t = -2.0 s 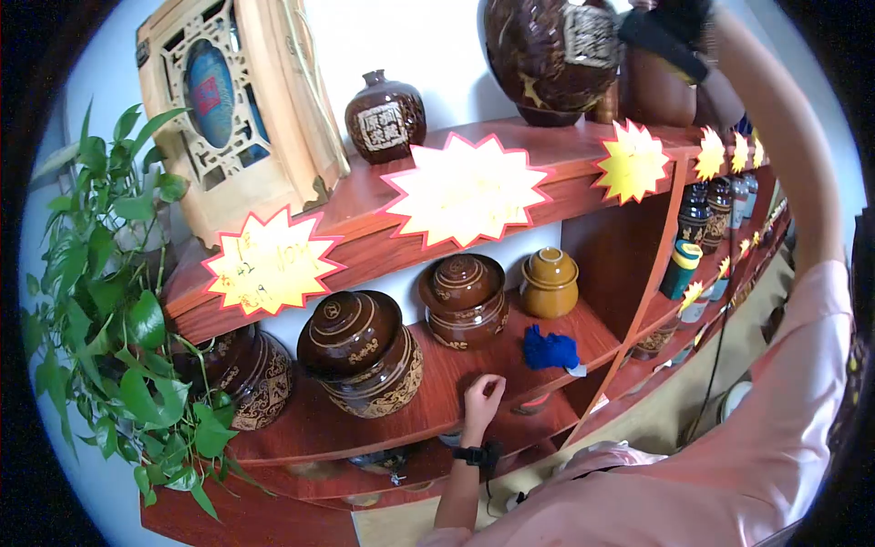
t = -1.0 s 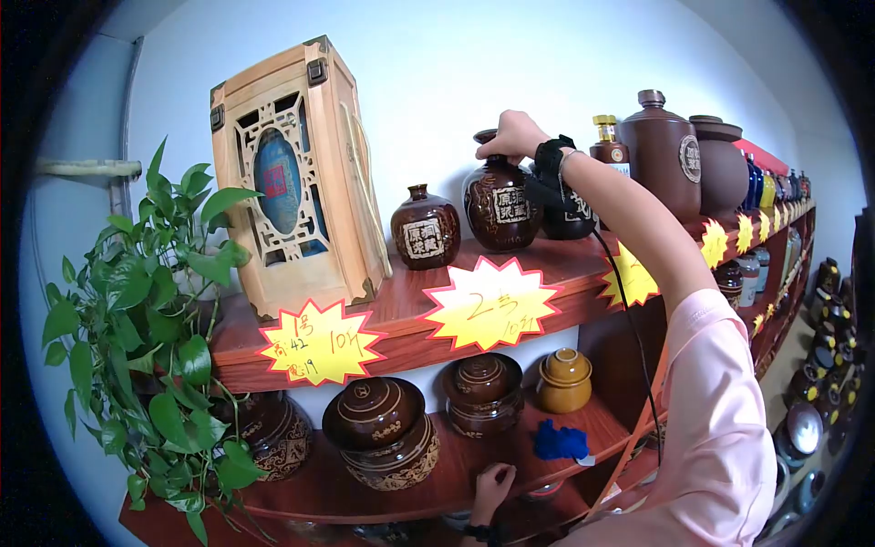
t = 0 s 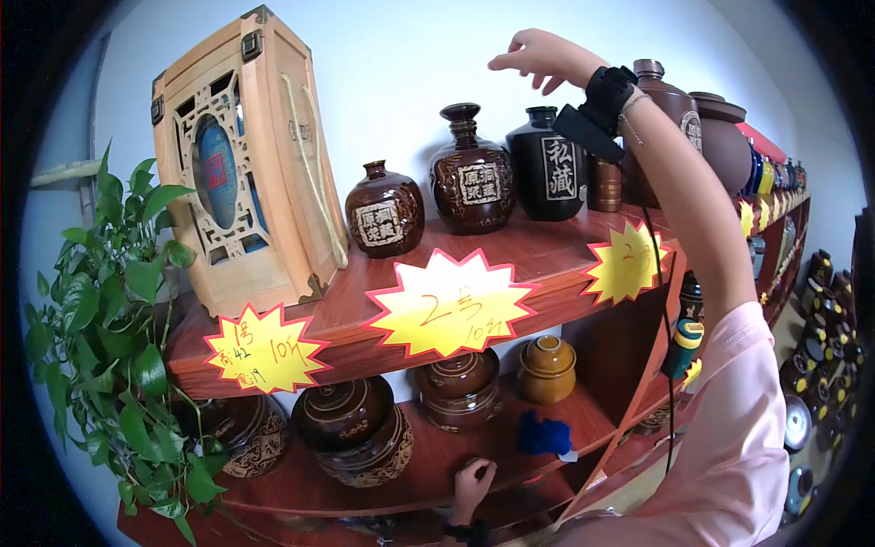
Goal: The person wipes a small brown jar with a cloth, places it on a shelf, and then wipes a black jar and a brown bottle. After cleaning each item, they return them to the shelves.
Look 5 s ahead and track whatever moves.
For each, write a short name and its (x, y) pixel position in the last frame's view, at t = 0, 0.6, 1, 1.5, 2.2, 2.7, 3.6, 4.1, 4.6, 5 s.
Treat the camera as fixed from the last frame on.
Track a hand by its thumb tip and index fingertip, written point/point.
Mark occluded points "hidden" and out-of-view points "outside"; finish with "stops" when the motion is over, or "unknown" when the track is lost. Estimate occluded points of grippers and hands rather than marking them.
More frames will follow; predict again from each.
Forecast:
black jar with white characters: (550, 170) (551, 169) (558, 167) (622, 140) (632, 467) (520, 454) (508, 444) (508, 444) (540, 421) (541, 420)
blue cloth: (544, 435) (544, 435) (544, 435) (544, 435) (544, 435) hidden hidden (533, 423) (570, 397) (559, 397)
left hand: (494, 464)/(491, 464) (519, 460)/(518, 456) (524, 459)/(523, 455) (554, 455)/(554, 447) (598, 513)/(590, 439) (531, 463)/(503, 423) (518, 441)/(488, 419) (517, 429)/(500, 413) (552, 407)/(534, 392) (556, 407)/(533, 386)
right hand: (487, 70)/(514, 62) (518, 116)/(547, 115) (533, 105)/(557, 106) (647, 66)/(647, 76) (637, 462)/(653, 425) (509, 443)/(522, 415) (523, 429)/(511, 402) (547, 437)/(538, 421) (581, 398)/(574, 382) (564, 403)/(563, 377)

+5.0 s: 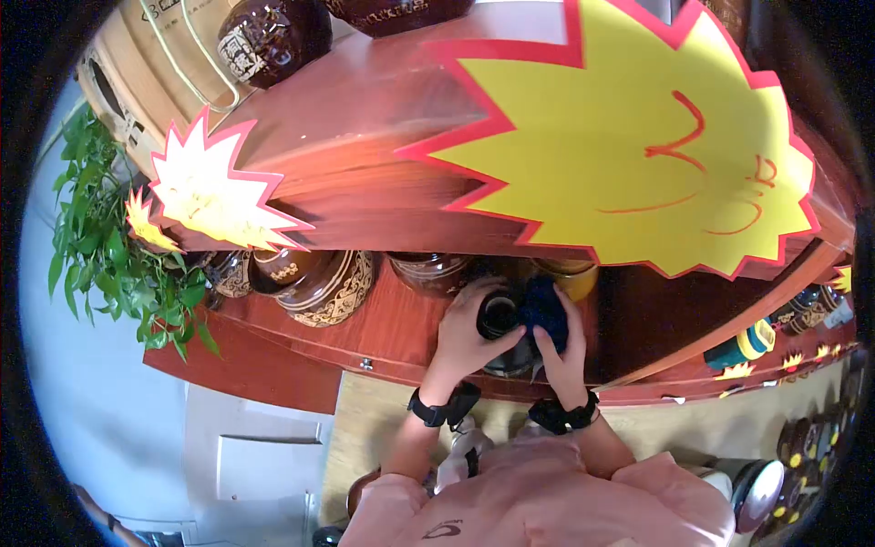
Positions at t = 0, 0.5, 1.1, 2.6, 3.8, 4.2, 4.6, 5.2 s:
black jar with white characters: (507, 328) (509, 326) (506, 330) (498, 330) (512, 316) (487, 330) (497, 329) (489, 332)
blue cloth: (543, 312) (556, 319) (559, 327) (536, 319) (454, 364) (484, 348) (493, 278) (471, 306)
left hand: (518, 330)/(501, 284) (514, 350)/(502, 284) (512, 349)/(505, 285) (501, 365)/(474, 289) (481, 368)/(471, 308) (504, 370)/(478, 295) (504, 370)/(477, 294) (501, 369)/(478, 301)
right hand: (536, 328)/(555, 290) (549, 323)/(568, 304) (555, 330)/(568, 314) (528, 329)/(546, 309) (448, 392)/(443, 367) (492, 365)/(503, 329) (485, 286)/(506, 279) (470, 313)/(480, 294)

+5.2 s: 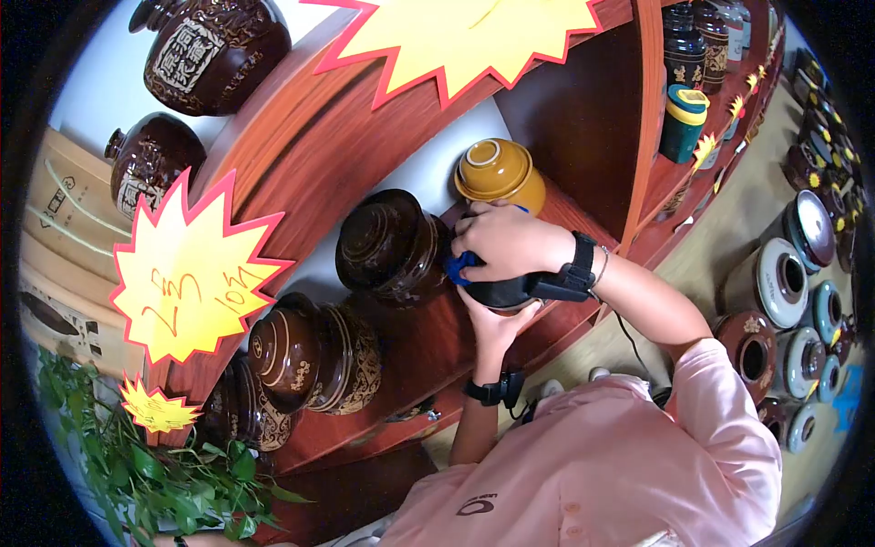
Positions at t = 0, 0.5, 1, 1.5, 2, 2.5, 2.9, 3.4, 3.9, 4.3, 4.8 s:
black jar with white characters: (498, 283) (518, 249) (496, 264) (509, 265) (515, 270) (507, 294) (513, 297) (518, 304) (525, 296) (531, 288) (528, 282)
blue cloth: (463, 265) (474, 268) (539, 261) (560, 263) (558, 260) (531, 255) (544, 255) (520, 263) (532, 248) (554, 257) (563, 244)
left hand: (533, 302)/(468, 268) (524, 308)/(475, 277) (536, 300)/(464, 262) (519, 281)/(452, 243) (518, 255)/(496, 236) (507, 290)/(485, 271) (510, 298)/(491, 278) (519, 292)/(500, 268) (523, 298)/(508, 274) (529, 290)/(514, 265) (523, 279)/(511, 251)
right hand: (468, 273)/(463, 254) (489, 328)/(470, 309) (537, 299)/(538, 264) (563, 267)/(555, 252) (553, 295)/(551, 258) (536, 262)/(524, 239) (551, 254)/(533, 250) (520, 283)/(507, 255) (533, 248)/(512, 238) (548, 241)/(529, 247) (583, 225)/(557, 226)

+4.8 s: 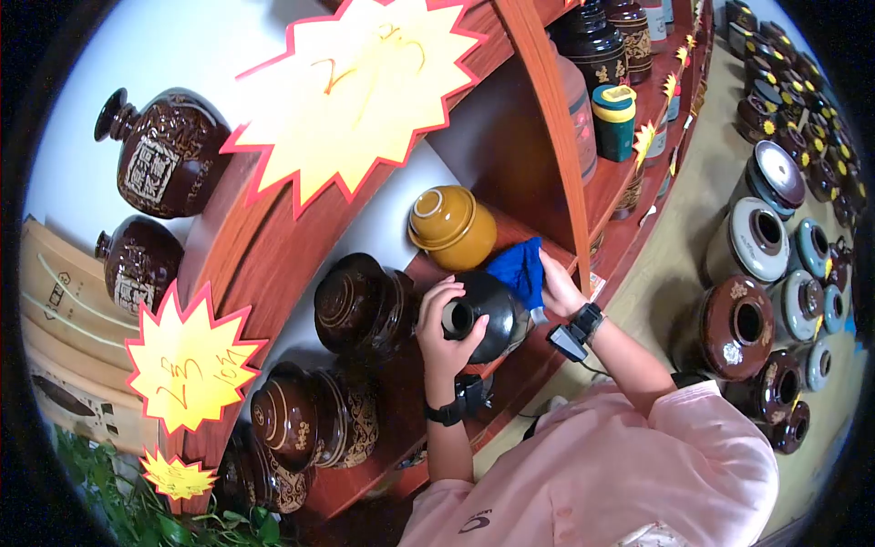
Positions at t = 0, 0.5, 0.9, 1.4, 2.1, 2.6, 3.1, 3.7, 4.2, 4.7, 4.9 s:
black jar with white characters: (484, 316) (484, 313) (494, 304) (494, 310) (492, 300) (485, 303) (473, 299) (485, 299) (487, 300) (492, 301) (496, 312)
blue cloth: (520, 271) (532, 274) (545, 268) (492, 273) (528, 279) (525, 279) (490, 283) (507, 273) (525, 294) (507, 245) (481, 270)
left hand: (480, 313)/(462, 292) (478, 308)/(459, 287) (483, 291)/(470, 268) (476, 289)/(456, 259) (480, 286)/(446, 272) (468, 297)/(446, 265) (449, 288)/(446, 267) (459, 284)/(447, 267) (477, 285)/(452, 266) (483, 287)/(455, 263) (484, 288)/(453, 255)
right hand: (535, 248)/(511, 255) (553, 239)/(530, 249) (572, 237)/(534, 235) (492, 275)/(479, 257) (529, 254)/(506, 259) (531, 254)/(508, 258) (490, 321)/(479, 283) (492, 255)/(475, 254) (519, 265)/(507, 269) (509, 241)/(510, 223) (480, 282)/(479, 265)

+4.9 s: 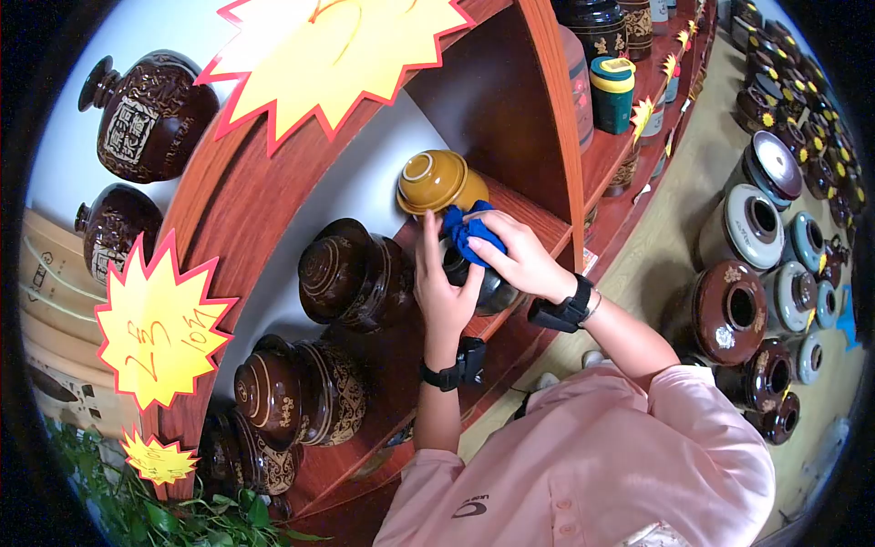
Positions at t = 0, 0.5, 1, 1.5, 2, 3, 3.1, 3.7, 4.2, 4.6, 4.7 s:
black jar with white characters: (488, 276) (488, 278) (486, 279) (487, 273) (482, 263) (473, 264) (474, 263) (473, 260) (456, 256) (472, 262) (472, 263)
blue cloth: (473, 232) (490, 245) (493, 247) (481, 231) (516, 251) (517, 248) (518, 247) (519, 245) (482, 247) (482, 227) (481, 227)
left hand: (476, 252)/(443, 216) (481, 256)/(460, 226) (479, 257)/(458, 226) (472, 252)/(453, 219) (472, 252)/(453, 222) (467, 260)/(420, 233) (466, 261)/(422, 231) (448, 249)/(433, 225) stops
right hand: (471, 244)/(471, 227) (512, 243)/(501, 217) (544, 239)/(534, 218) (477, 248)/(472, 220) (507, 233)/(492, 233) (517, 226)/(496, 231) (519, 224)/(496, 230) (533, 216)/(501, 219) (479, 282)/(470, 236) (477, 232)/(462, 216) (478, 231)/(462, 215)

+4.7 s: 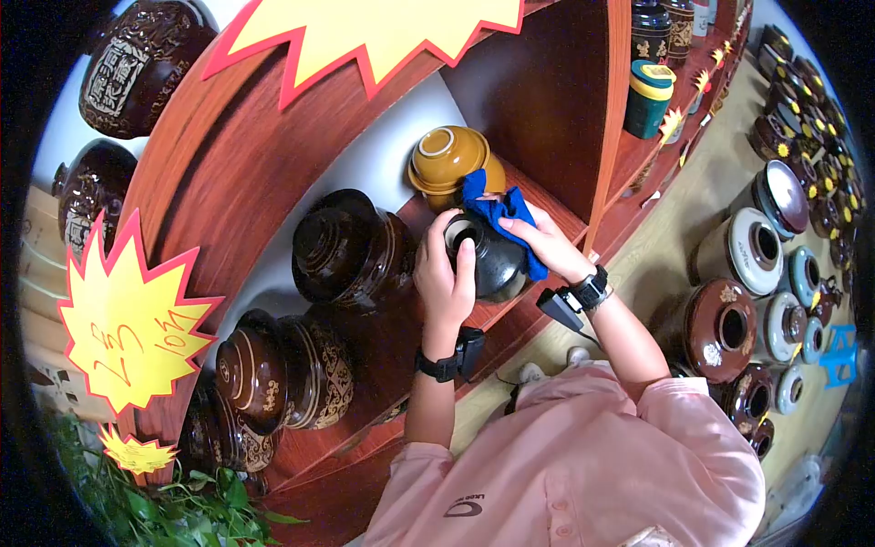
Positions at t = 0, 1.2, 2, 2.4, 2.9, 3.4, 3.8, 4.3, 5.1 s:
blue cloth: (503, 217) (508, 220) (529, 238) (529, 239) (528, 241) (521, 255) (502, 220) (526, 247) (529, 246)
left hand: (463, 239)/(453, 212) (480, 244)/(463, 211) (487, 245)/(449, 216) (484, 246)/(438, 215) (478, 252)/(451, 208) (469, 236)/(453, 211) (470, 236)/(455, 212) (474, 235)/(455, 212) (477, 252)/(442, 202)
right hand: (500, 222)/(483, 202) (501, 226)/(483, 209) (518, 219)/(502, 226) (518, 219)/(502, 225) (520, 218)/(503, 225) (511, 278)/(510, 238) (498, 237)/(483, 215) (518, 218)/(497, 225) (527, 220)/(507, 228)

